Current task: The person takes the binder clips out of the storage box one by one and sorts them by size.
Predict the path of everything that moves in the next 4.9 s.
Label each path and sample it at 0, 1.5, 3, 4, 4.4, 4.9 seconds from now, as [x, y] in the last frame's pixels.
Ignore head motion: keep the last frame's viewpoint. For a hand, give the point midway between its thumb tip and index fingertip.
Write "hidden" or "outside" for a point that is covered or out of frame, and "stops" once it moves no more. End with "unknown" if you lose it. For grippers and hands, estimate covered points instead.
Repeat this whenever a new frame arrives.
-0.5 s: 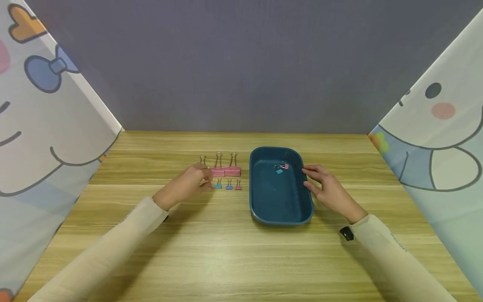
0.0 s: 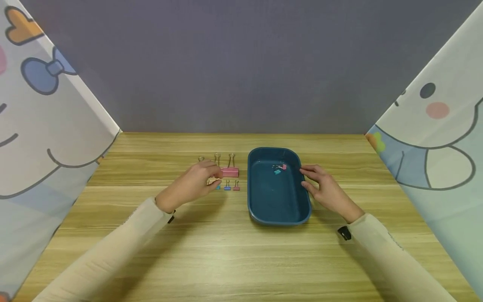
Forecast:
small turquoise binder clip: [277, 172] [277, 172] hidden [279, 177] [278, 184] [278, 186]
left hand: [219, 184] [268, 165] [285, 169] [278, 179] [277, 187] [276, 189]

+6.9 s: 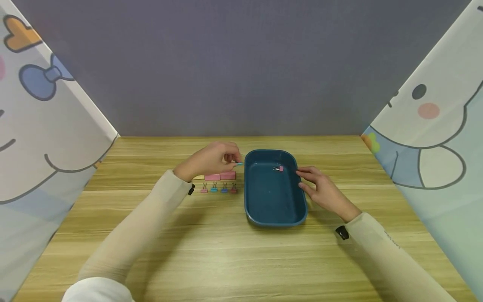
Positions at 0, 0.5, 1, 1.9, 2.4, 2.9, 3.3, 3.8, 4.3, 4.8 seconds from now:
small turquoise binder clip: [239, 164] [216, 174] [193, 184] [195, 190] stops
left hand: [236, 167] [211, 178] [188, 188] [190, 194] [190, 193] [203, 183] [218, 176] [241, 171] [271, 168] [283, 168]

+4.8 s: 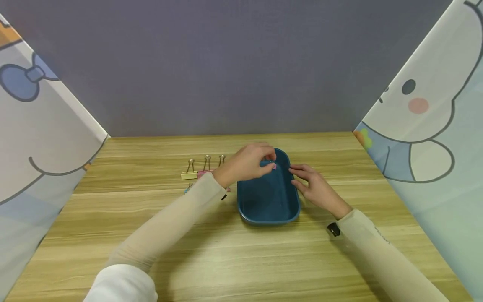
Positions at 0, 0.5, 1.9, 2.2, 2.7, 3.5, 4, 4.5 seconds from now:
small pink binder clip: [275, 166] [275, 166] [274, 165] [274, 167] [275, 169] [269, 176] [265, 180] [266, 178]
left hand: [275, 166] [275, 168] [271, 173] [270, 175] [272, 176] [261, 182] stops

